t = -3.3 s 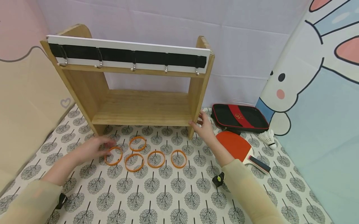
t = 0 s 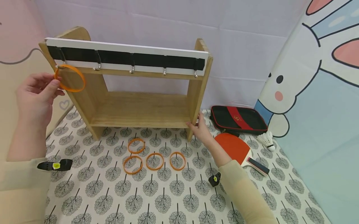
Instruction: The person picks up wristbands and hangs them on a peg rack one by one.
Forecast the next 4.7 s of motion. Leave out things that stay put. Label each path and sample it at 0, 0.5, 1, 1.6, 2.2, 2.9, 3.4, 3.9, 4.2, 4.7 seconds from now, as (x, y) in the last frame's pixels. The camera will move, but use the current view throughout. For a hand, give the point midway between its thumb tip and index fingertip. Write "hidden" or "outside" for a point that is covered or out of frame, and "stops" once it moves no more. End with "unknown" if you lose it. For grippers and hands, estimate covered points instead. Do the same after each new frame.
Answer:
orange wristband: (133, 165) (133, 165) (133, 165) (133, 165) (132, 165) (132, 161) (136, 148) (134, 125) (126, 111) (106, 83)
left hand: (54, 78) (70, 100) (112, 128) (134, 151) (134, 159) (133, 155) (133, 143) (125, 121) (113, 106) (89, 78)

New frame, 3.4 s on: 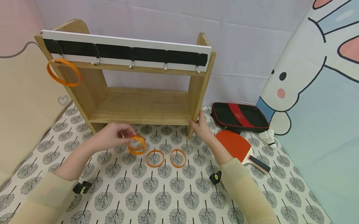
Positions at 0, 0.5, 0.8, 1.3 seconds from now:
orange wristband: (136, 146) (134, 122) (126, 108) (105, 79)
left hand: (133, 140) (125, 118) (113, 103) (87, 73)

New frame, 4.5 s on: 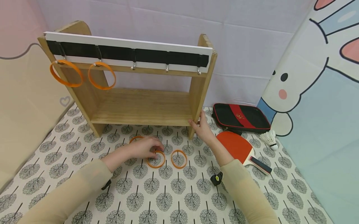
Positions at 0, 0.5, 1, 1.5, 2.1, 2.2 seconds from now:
orange wristband: (156, 159) (154, 161) (155, 154) (151, 137) (140, 107) (136, 99)
left hand: (160, 156) (159, 156) (159, 146) (155, 129) (138, 94) (134, 86)

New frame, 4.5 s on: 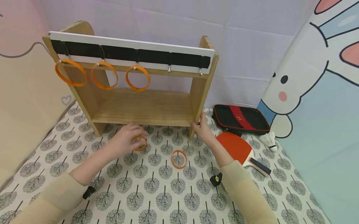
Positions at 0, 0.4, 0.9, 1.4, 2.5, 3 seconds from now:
orange wristband: (139, 144) (139, 145) (140, 145) (142, 144) (161, 128) (164, 99)
left hand: (146, 140) (143, 150) (142, 152) (144, 148) (160, 124) (164, 91)

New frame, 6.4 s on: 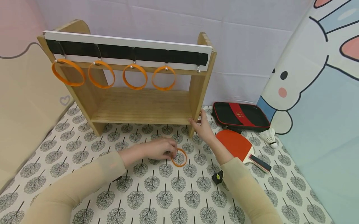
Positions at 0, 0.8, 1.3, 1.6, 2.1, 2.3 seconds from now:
orange wristband: (179, 157) (177, 151) (176, 146) (181, 132) (189, 113) (193, 100)
left hand: (172, 160) (172, 155) (174, 147) (177, 131) (184, 108) (186, 95)

